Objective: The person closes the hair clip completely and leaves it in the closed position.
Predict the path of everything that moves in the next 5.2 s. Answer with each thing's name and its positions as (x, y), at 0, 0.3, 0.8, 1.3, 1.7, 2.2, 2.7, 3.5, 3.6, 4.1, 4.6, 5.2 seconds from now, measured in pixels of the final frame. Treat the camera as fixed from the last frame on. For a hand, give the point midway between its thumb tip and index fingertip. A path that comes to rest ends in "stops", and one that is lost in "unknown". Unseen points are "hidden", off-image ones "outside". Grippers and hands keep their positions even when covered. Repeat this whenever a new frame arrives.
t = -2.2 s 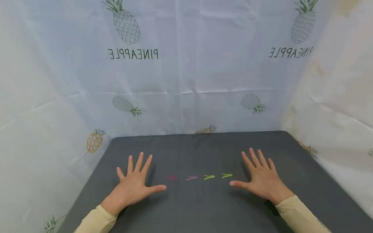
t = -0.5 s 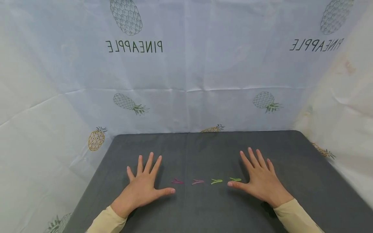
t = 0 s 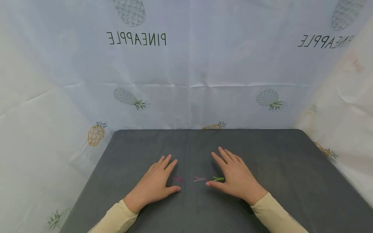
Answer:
right hand: (210, 170) (184, 177) (178, 182) (181, 181) (182, 177) (181, 176) stops

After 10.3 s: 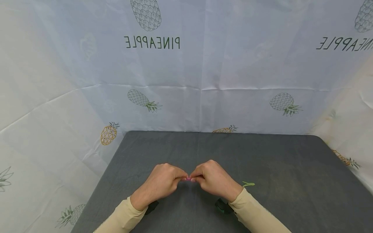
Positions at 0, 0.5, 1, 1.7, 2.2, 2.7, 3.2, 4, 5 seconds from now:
magenta snap hair clip: (189, 179) (189, 179) (190, 178) (191, 186) (190, 185) hidden hidden hidden hidden
left hand: (188, 182) (188, 183) (189, 182) (189, 188) (189, 187) (198, 181) (210, 186) (210, 187) (210, 180)
right hand: (190, 182) (190, 182) (190, 182) (206, 181) (209, 182) (211, 182) (212, 184) (214, 184) (213, 180)

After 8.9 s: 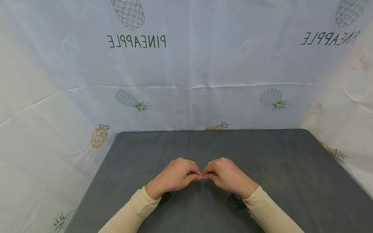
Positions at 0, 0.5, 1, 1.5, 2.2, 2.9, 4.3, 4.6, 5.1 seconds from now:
light pink snap hair clip: (202, 177) (202, 178) (202, 179) (201, 179) (202, 179) (202, 179) (202, 180) (202, 180) (203, 185)

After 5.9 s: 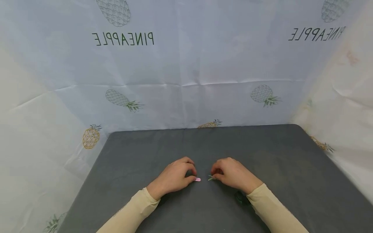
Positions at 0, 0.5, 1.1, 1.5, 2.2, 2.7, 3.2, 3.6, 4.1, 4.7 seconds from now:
left hand: (196, 180) (211, 178) (212, 181) (211, 177) (212, 174) (213, 175) (215, 177) stops

